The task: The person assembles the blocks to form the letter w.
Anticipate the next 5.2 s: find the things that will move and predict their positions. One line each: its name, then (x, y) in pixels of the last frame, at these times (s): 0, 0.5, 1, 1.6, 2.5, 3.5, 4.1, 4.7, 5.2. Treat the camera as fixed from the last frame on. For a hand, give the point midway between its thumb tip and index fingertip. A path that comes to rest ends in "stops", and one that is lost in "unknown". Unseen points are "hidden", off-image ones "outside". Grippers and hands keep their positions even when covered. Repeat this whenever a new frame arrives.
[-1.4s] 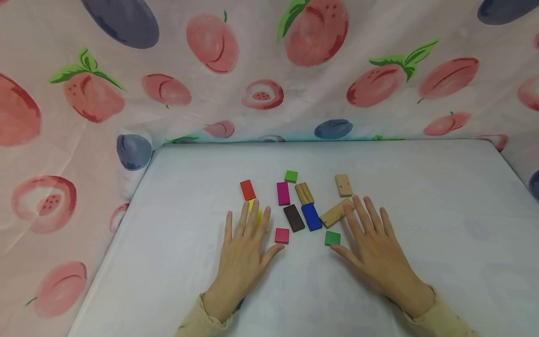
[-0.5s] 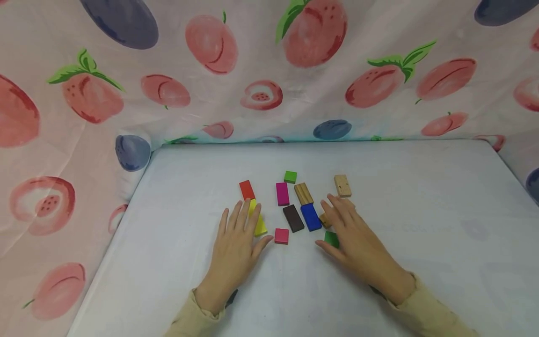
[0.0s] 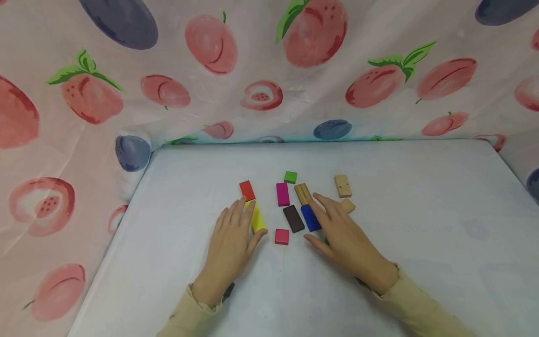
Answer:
left hand: (261, 218) (255, 215) (251, 210) (249, 200) (249, 192) (251, 193) stops
right hand: (308, 219) (293, 217) (278, 217) (267, 217) (256, 223) (257, 226) (256, 226) (256, 226) (260, 222)

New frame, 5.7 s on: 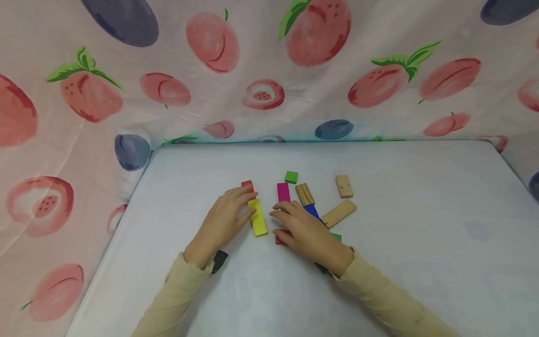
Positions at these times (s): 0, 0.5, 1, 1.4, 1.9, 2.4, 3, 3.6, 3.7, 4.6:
left hand: (258, 205) (257, 213) (258, 218) stops
right hand: (273, 225) (281, 232) (284, 239) (285, 240) (284, 240) (279, 241) (274, 244) (272, 244) (273, 244) (279, 235)

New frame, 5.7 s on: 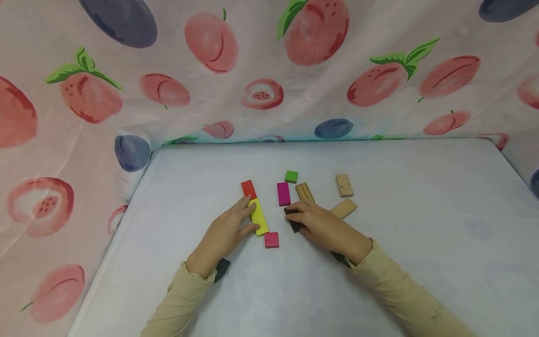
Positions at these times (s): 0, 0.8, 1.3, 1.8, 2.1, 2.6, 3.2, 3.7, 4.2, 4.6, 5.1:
dark brown block: (294, 220) (288, 220) (286, 219) (282, 220) stops
right hand: (294, 226) (287, 223) (287, 222) (283, 220) (281, 223) (281, 224) (281, 217) (280, 204) (282, 197) stops

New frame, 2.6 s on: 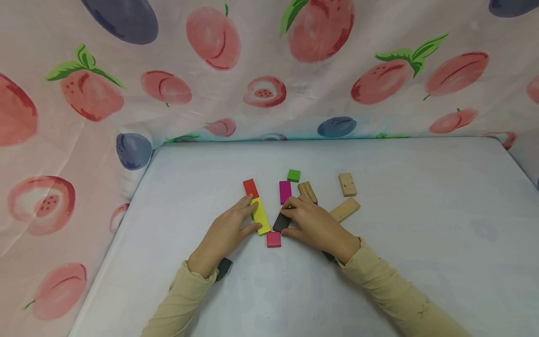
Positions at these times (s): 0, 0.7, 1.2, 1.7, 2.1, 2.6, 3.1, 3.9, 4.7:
right hand: (283, 224) (283, 217) (283, 203) (284, 196) (284, 195) (285, 195) (289, 197) (290, 200) (298, 193)

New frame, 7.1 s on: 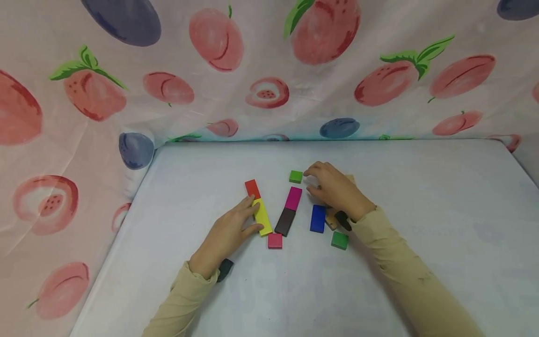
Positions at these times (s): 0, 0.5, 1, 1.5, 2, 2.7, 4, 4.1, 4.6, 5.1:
right hand: (307, 183) (299, 177) (297, 177) (300, 177) (304, 179) (305, 181) stops

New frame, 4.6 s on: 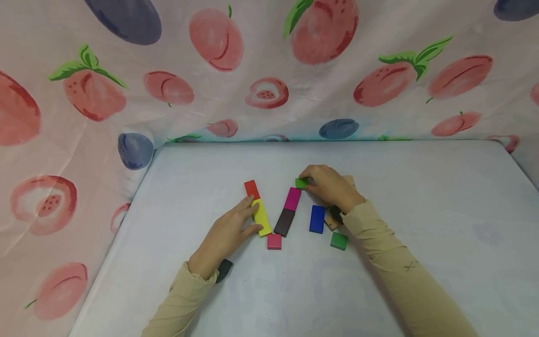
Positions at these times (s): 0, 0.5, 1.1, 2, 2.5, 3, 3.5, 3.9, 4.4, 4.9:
blue rectangular block: (317, 219) (317, 219) (317, 219) (317, 219) (317, 219) (317, 218) (316, 216) (315, 214) (314, 210) (313, 206)
right hand: (304, 183) (305, 185) (307, 192) (312, 211) (315, 220) (314, 218) (314, 216) (315, 215) (314, 212) (314, 209)

